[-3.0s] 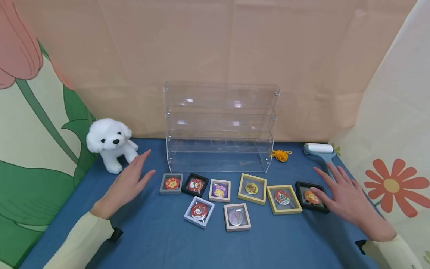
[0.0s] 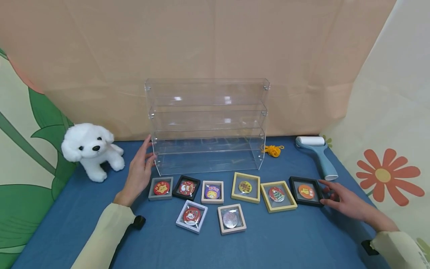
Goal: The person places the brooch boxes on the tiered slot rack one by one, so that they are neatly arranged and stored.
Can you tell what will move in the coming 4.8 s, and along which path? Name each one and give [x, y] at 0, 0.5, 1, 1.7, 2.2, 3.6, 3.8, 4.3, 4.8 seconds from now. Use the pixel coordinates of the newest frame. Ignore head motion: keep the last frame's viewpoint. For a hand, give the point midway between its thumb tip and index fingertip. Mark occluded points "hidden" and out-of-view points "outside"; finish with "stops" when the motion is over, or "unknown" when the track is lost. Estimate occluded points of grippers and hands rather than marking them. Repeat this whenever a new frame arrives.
black brooch box with orange badge: [306, 191] [306, 191] [307, 193] [311, 193] [313, 194] [316, 185] [314, 182] [306, 180] [293, 178]
right hand: [315, 191] [314, 190] [314, 191] [320, 192] [323, 189] [329, 182] [328, 181] [321, 178] [307, 176]

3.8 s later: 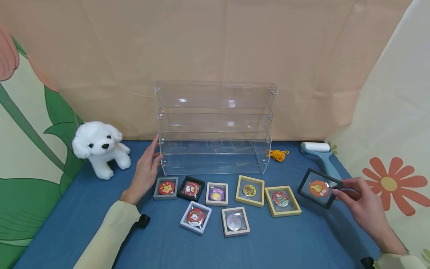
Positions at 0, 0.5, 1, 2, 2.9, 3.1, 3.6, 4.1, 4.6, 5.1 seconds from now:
black brooch box with orange badge: [319, 188] [311, 184] [298, 183] [273, 176] [246, 169] [240, 166] [224, 160] [211, 151] [200, 141] [190, 130]
right hand: [333, 186] [326, 183] [312, 181] [286, 175] [259, 167] [252, 164] [237, 157] [224, 146] [212, 136] [201, 125]

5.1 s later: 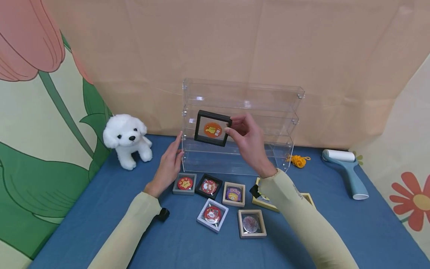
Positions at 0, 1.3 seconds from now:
black brooch box with orange badge: [213, 129] [200, 98]
right hand: [225, 124] [211, 93]

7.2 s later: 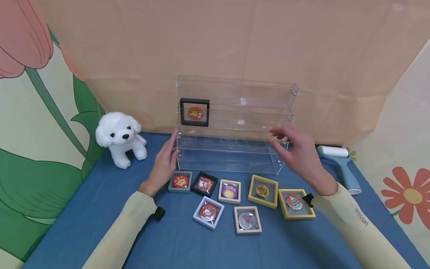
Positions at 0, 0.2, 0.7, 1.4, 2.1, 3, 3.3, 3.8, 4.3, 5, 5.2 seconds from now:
right hand: [267, 138] [274, 146] [290, 167] [300, 192] [300, 200] [302, 199] [304, 199] [306, 200] [309, 196] [312, 196] [314, 195]

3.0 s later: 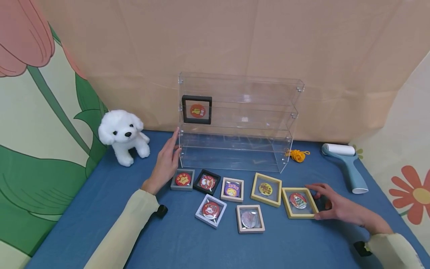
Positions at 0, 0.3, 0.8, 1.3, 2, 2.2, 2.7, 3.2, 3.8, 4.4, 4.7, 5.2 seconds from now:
yellow brooch box with Christmas tree badge: [300, 203] [300, 202] [302, 203] [304, 203] [307, 205] [307, 204] [306, 201] [302, 197] [295, 191] [287, 179] [282, 174] [274, 163]
right hand: [306, 199] [308, 198] [310, 199] [313, 195] [316, 196] [318, 194] [318, 192] [315, 191] [308, 186] [301, 175] [297, 170] [288, 156]

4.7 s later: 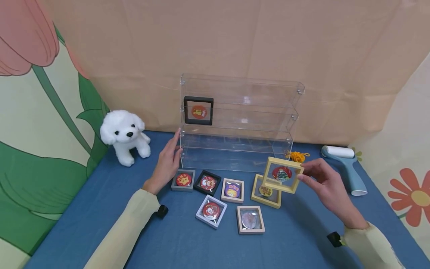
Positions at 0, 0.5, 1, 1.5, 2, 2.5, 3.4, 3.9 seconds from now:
yellow brooch box with Christmas tree badge: [283, 175] [275, 163] [266, 151] [256, 137] [247, 124] [238, 111] [233, 93] [230, 92]
right hand: [297, 171] [289, 158] [281, 146] [270, 132] [261, 117] [251, 104] [244, 85] [241, 84]

